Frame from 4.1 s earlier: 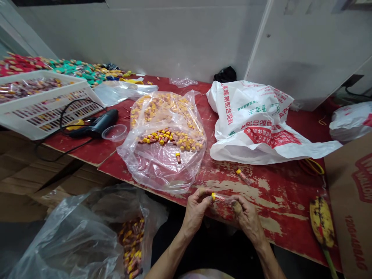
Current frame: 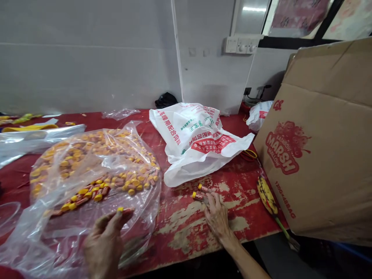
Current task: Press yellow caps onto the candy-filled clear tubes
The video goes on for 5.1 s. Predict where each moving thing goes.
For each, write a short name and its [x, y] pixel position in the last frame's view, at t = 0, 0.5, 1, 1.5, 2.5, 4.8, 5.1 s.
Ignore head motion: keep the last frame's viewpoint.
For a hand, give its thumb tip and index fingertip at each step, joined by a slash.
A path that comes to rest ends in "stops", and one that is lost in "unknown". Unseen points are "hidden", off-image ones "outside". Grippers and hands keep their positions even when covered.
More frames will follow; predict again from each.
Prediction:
yellow-capped clear candy tube: hidden [187, 215] [183, 212] [184, 222] [197, 234] hidden hidden
right hand: [210, 207]/[205, 195] [207, 174]/[204, 172] [200, 175]/[199, 172] [205, 219]/[203, 205] [197, 237]/[194, 234] unknown

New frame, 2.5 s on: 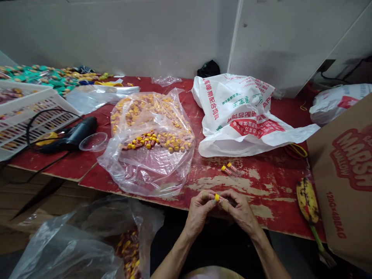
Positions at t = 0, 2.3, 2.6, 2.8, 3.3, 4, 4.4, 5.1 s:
yellow-capped clear candy tube: [221, 199] hidden hidden hidden [213, 199] [214, 195] stops
left hand: [217, 201]/[216, 201] [202, 209]/[205, 201] unknown

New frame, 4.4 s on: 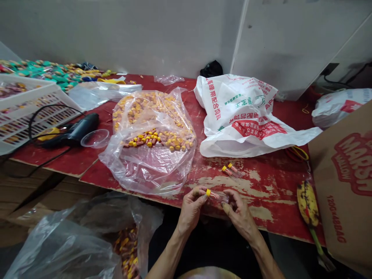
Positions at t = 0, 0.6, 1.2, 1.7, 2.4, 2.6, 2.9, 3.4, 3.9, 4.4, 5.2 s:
yellow-capped clear candy tube: [214, 195] [217, 196] [217, 195] [216, 197] [215, 196] [215, 196] [217, 197] [215, 196] [215, 197] [214, 196] [224, 182]
left hand: [209, 196]/[206, 196] [209, 198]/[206, 197] [210, 197]/[207, 195] [210, 199]/[207, 199] [208, 197]/[207, 198] [209, 197]/[207, 198] [211, 199]/[209, 200] [209, 198]/[207, 198] [209, 198]/[207, 198] [208, 197]/[206, 198] [158, 165]/[158, 163]
right hand: [223, 201]/[221, 194] [223, 199]/[220, 196] [223, 200]/[221, 202] [225, 198]/[222, 203] [224, 200]/[221, 196] [225, 198]/[224, 205] [229, 196]/[229, 213] [225, 200]/[222, 205] [226, 200]/[222, 204] [222, 202]/[221, 201] [230, 188]/[232, 182]

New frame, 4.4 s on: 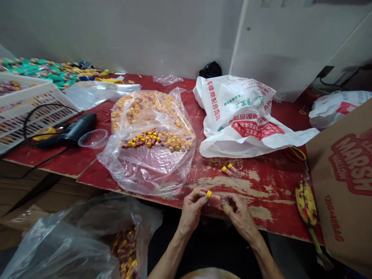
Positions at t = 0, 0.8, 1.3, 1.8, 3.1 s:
yellow-capped clear candy tube: [215, 196] [226, 182] [222, 183] stops
yellow-capped clear candy tube: hidden hidden hidden [156, 156] [204, 184]
left hand: [209, 198]/[207, 198] [158, 166]/[159, 164] [150, 143]/[150, 144] [157, 157]/[150, 155] [202, 186]/[203, 184]
right hand: [223, 202]/[221, 201] [231, 189]/[232, 183] [228, 189]/[229, 180] [228, 189]/[229, 180] [226, 151]/[226, 149]

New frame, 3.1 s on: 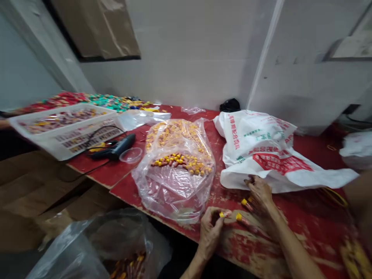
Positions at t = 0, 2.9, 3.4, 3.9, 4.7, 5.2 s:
yellow-capped clear candy tube: [226, 215] hidden hidden [273, 250] [258, 249] [244, 244]

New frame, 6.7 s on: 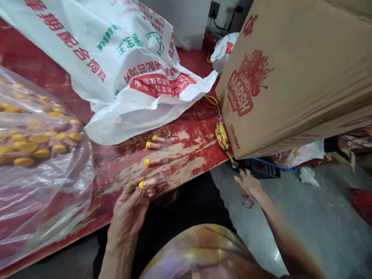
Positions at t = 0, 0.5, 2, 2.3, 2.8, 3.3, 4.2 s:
yellow-capped clear candy tube: [151, 182] [169, 187] [151, 191] [147, 191] [141, 192] [150, 192] [150, 192]
left hand: [143, 189]/[140, 181] [159, 190]/[158, 183] [139, 198]/[140, 191] [134, 198]/[136, 190] [124, 202]/[124, 193] [137, 202]/[136, 193] [139, 203]/[137, 195]
right hand: [236, 176]/[239, 174] [191, 187]/[185, 173] [166, 187]/[164, 186] [167, 190]/[161, 186] [174, 185]/[169, 179] [168, 189]/[165, 182] [164, 191]/[164, 185]

